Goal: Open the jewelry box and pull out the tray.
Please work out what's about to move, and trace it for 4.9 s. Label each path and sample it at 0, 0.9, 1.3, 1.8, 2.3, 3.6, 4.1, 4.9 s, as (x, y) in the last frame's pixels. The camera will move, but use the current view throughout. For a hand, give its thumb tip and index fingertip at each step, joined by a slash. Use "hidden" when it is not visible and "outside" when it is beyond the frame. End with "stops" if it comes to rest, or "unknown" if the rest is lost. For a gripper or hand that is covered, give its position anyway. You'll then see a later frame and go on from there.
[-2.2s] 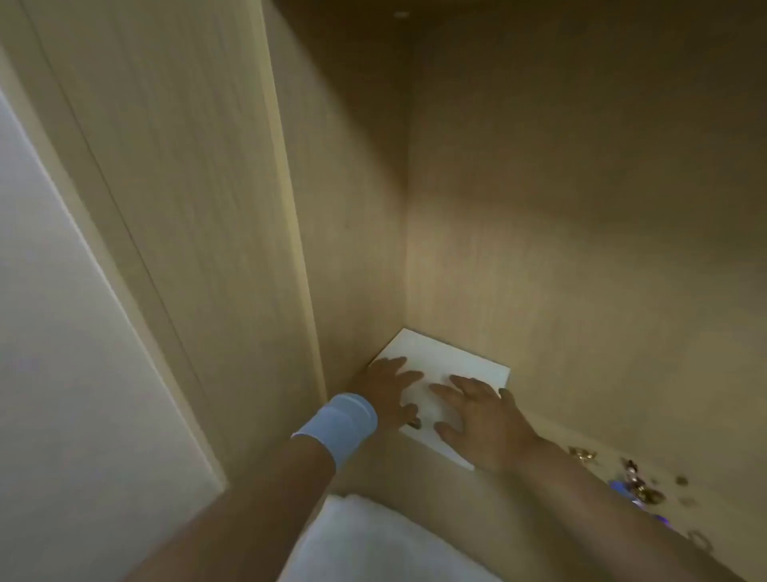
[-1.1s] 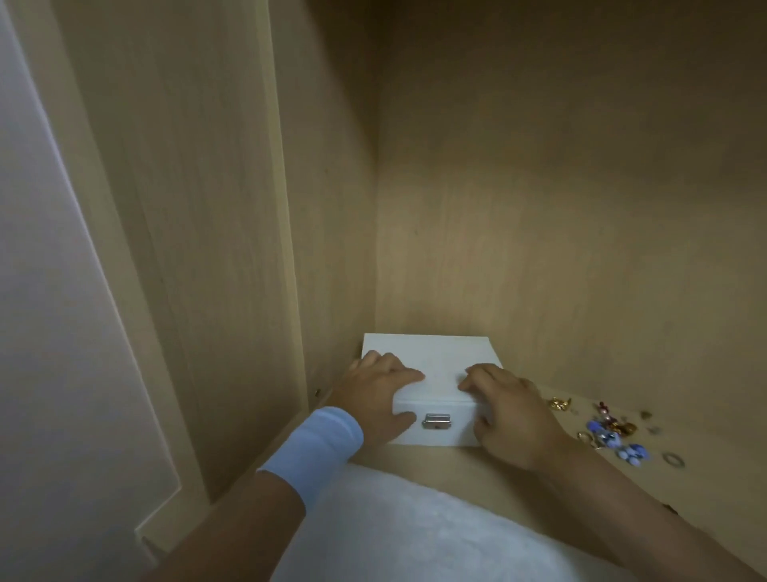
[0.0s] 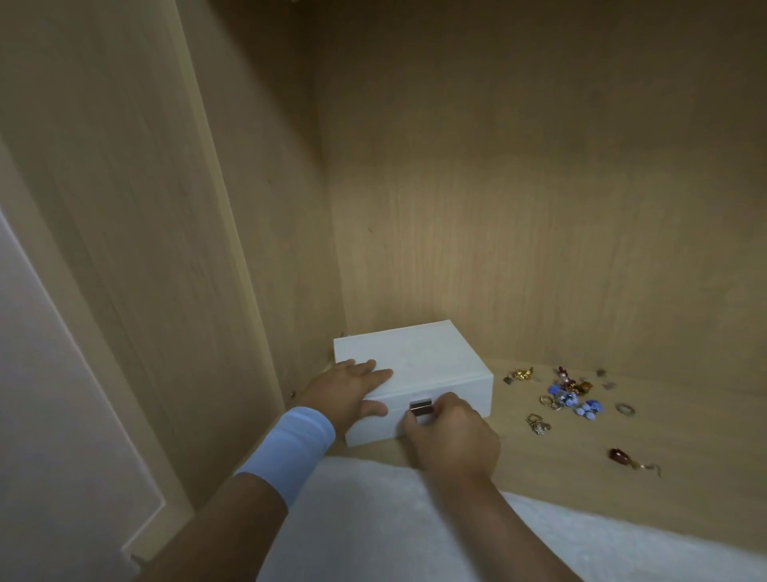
white jewelry box: (412, 379) (427, 381) (410, 365) (412, 370) (418, 366) (413, 355) stops
left hand: (386, 405)/(389, 365) (393, 370)/(387, 339) (370, 301)/(334, 287) (387, 329)/(353, 278) (394, 371)/(375, 340) (401, 353)/(412, 343) (403, 354)/(404, 347) (403, 345)/(402, 341)
right hand: (414, 405)/(433, 413) (424, 405)/(439, 402) (441, 373)/(444, 356) (456, 365)/(444, 340) (451, 355)/(455, 312) (438, 345)/(432, 343) (432, 356)/(433, 356) (438, 345)/(432, 348)

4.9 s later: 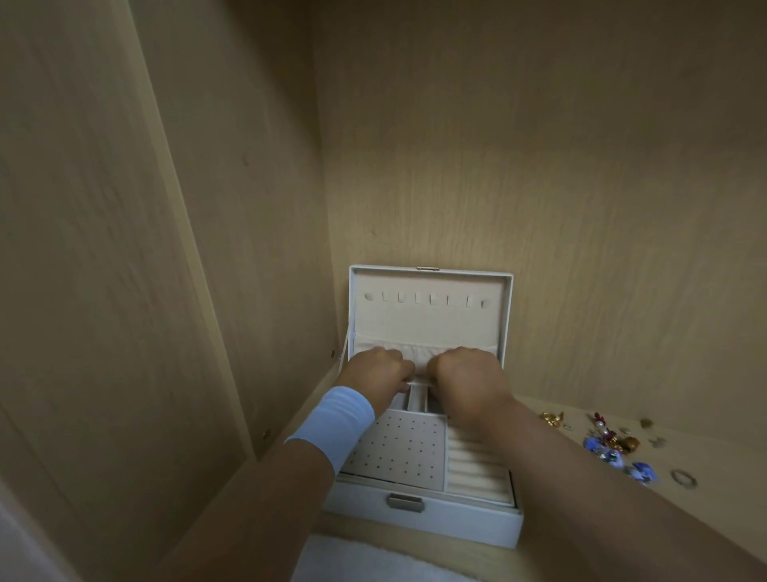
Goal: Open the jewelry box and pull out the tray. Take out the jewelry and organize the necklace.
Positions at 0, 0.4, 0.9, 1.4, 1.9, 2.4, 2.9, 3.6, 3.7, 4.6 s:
jewelry organizer tray: (424, 444) (421, 445) (421, 441) (422, 440) (416, 419) (436, 510) outside outside stops
tangled bunch of gold and silver necklaces: hidden hidden hidden hidden hidden hidden (373, 428) (373, 428) (373, 428) (359, 407)
left hand: (407, 377)/(405, 371) (407, 378)/(407, 379) (402, 376)/(401, 377) (402, 380)/(402, 370) (404, 344)/(397, 345) (447, 444)/(436, 379) outside/(400, 544) (359, 417)/(363, 382) (355, 412)/(355, 372) (336, 387)/(363, 382)
right hand: (451, 382)/(443, 385) (456, 381)/(447, 380) (451, 381)/(439, 367) (445, 381)/(437, 377) (449, 353)/(437, 351) (450, 408)/(424, 413) outside/(403, 566) (408, 423)/(388, 409) (394, 410)/(374, 399) (374, 404)/(367, 407)

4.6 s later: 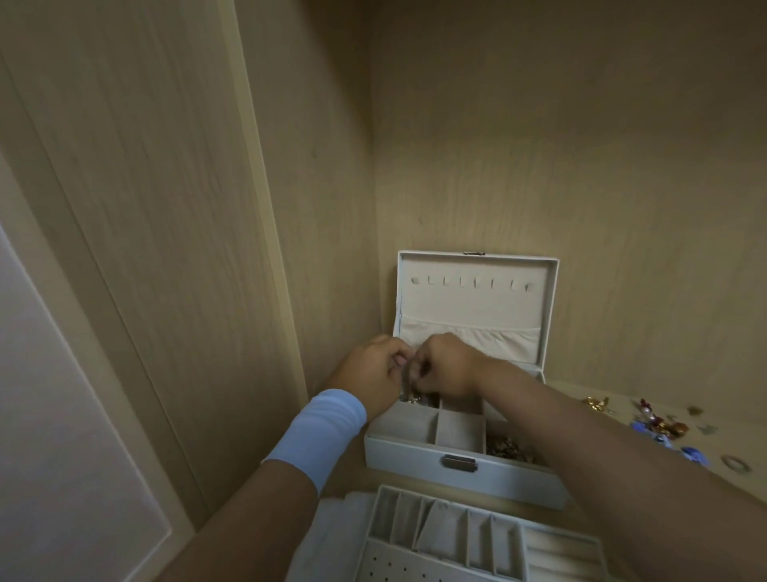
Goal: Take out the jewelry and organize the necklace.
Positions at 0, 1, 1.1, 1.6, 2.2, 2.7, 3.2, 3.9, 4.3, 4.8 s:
jewelry organizer tray: (479, 550) (479, 550) (479, 550) (479, 550) (479, 550) (479, 550) (479, 550) (479, 550) outside (510, 503)
tangled bunch of gold and silver necklaces: (410, 384) (398, 372) (396, 373) (394, 370) (546, 326) outside outside outside stops
left hand: (388, 365)/(414, 361) (392, 362)/(405, 351) (390, 362)/(406, 350) (386, 361)/(403, 346) (543, 314)/(565, 299) outside outside outside/(729, 574) outside/(435, 543) outside/(475, 467)
right hand: (422, 383)/(415, 385) (425, 371)/(431, 374) (429, 391)/(435, 378) (430, 392)/(437, 383) (598, 279)/(586, 292) outside outside outside/(690, 567) outside/(542, 569) outside/(565, 468)

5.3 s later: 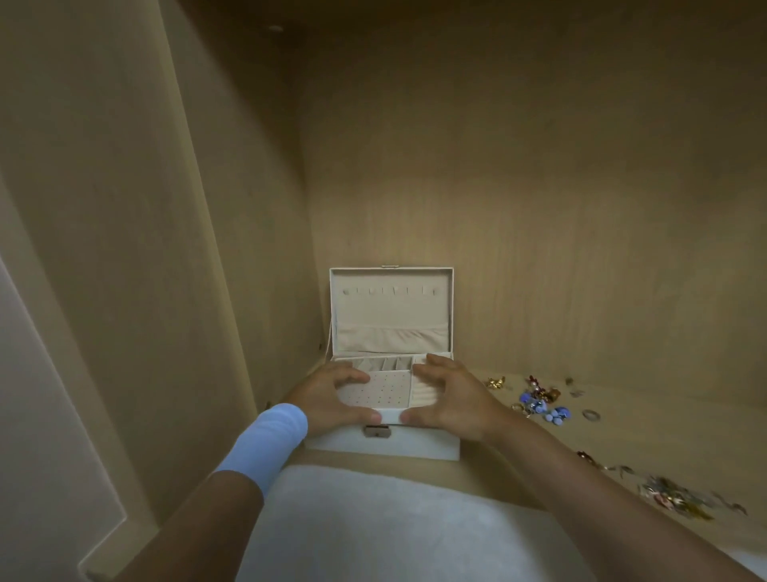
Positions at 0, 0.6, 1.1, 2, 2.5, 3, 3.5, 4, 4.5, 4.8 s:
white jewelry box: (389, 364) (387, 364) (357, 349) (338, 348) stops
jewelry organizer tray: (388, 386) (381, 391) (344, 370) stops
tangled bunch of gold and silver necklaces: (674, 497) (674, 497) (674, 497) (674, 497) (674, 497) (674, 497) (674, 497) (674, 497) (679, 502) (640, 477)
red drop earring: (590, 460) (590, 460) (590, 460) (601, 466) hidden hidden hidden hidden (478, 403) (478, 403)
cluster of blue and amber earrings: (542, 402) (542, 402) (542, 402) (542, 402) (533, 389) (528, 406) (506, 393) (496, 379) stops
left hand: (380, 420)/(372, 378) (380, 414)/(362, 374) (357, 390)/(353, 367) (592, 459)/(596, 456) (622, 438)/(623, 407) (545, 402)/(547, 385) (520, 406)/(507, 372) (528, 406)/(526, 374) (700, 508)/(695, 463) (650, 480)/(648, 444)
right hand: (397, 419)/(414, 363) (391, 433)/(416, 367) (352, 404)/(381, 358) (630, 435)/(620, 432) (629, 469)/(621, 444) (581, 426)/(591, 424) (527, 393)/(528, 396) (536, 394)/(542, 375) (693, 482)/(677, 440) (657, 471)/(644, 433)

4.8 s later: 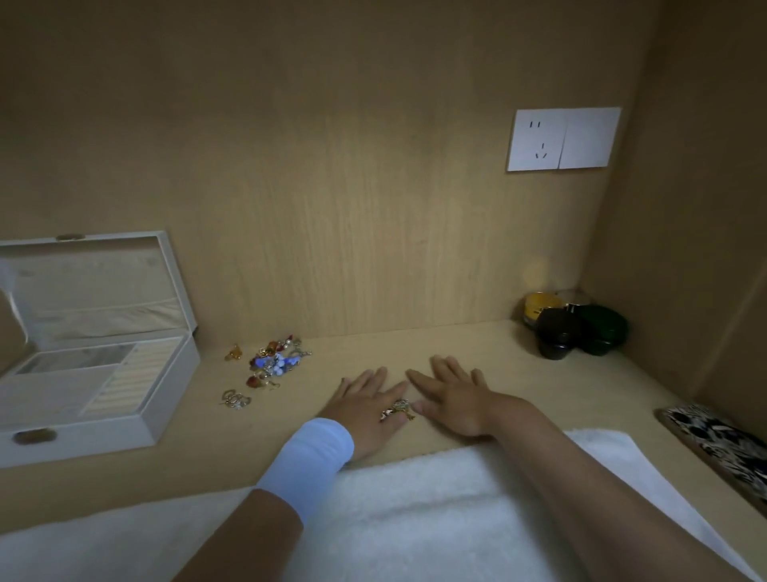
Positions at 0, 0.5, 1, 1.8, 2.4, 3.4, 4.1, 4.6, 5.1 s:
tangled bunch of gold and silver necklaces: (398, 410) hidden hidden (371, 398) (371, 398) (371, 398) (371, 398) (371, 398) (365, 402)
thin chain necklace: hidden (473, 419) (448, 414) (454, 398) (439, 319) (403, 332) (409, 331) (401, 331) (401, 331)
left hand: (404, 410)/(407, 377) (431, 394)/(433, 386) (420, 388)/(423, 382) (447, 396)/(455, 381) (411, 336)/(423, 343) (348, 330)/(358, 339) (387, 353)/(374, 330) (340, 359)/(350, 355) (325, 374)/(328, 374)
right hand: (412, 400)/(408, 368) (437, 405)/(435, 394) (453, 412)/(456, 401) (464, 414)/(461, 409) (464, 300)/(454, 289) (459, 321)/(452, 320) (430, 339)/(454, 320) (373, 357)/(366, 360) (351, 386)/(351, 376)

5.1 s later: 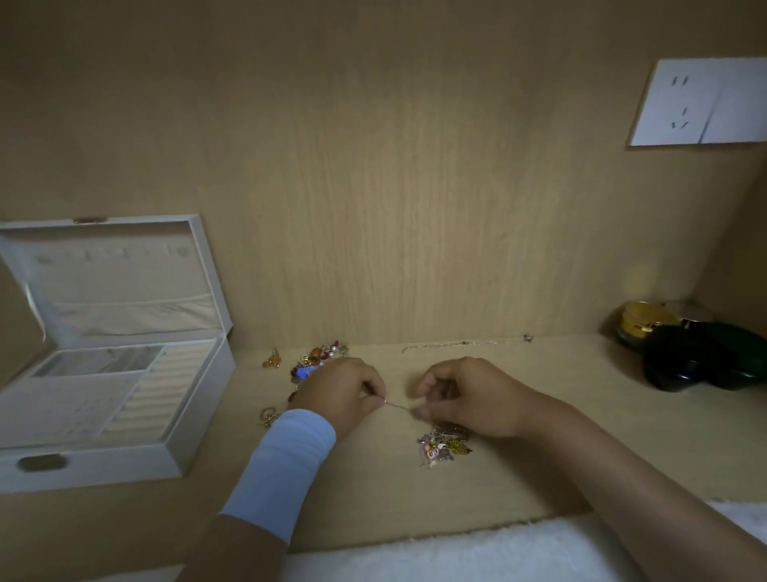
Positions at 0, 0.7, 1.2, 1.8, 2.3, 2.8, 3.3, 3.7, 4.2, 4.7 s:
tangled bunch of gold and silver necklaces: (443, 444) (438, 439) (439, 437) (435, 450) (436, 449) (416, 444) (403, 441) (385, 440) (409, 431) (406, 431)
left hand: (382, 394)/(385, 395) (385, 344)/(385, 344) (407, 376)/(420, 369) (428, 491)/(451, 456) (423, 504)/(450, 463) (407, 526)/(427, 477) (388, 523)/(405, 444) (377, 490)/(362, 410) (402, 449)/(398, 390) (422, 502)/(415, 488)
right hand: (417, 414)/(417, 402) (428, 382)/(424, 384) (438, 376)/(428, 375) (453, 462)/(419, 416) (474, 443)/(450, 400) (469, 456)/(449, 407) (450, 438)/(436, 405) (409, 458)/(399, 408) (437, 450)/(422, 399) (429, 481)/(429, 474)

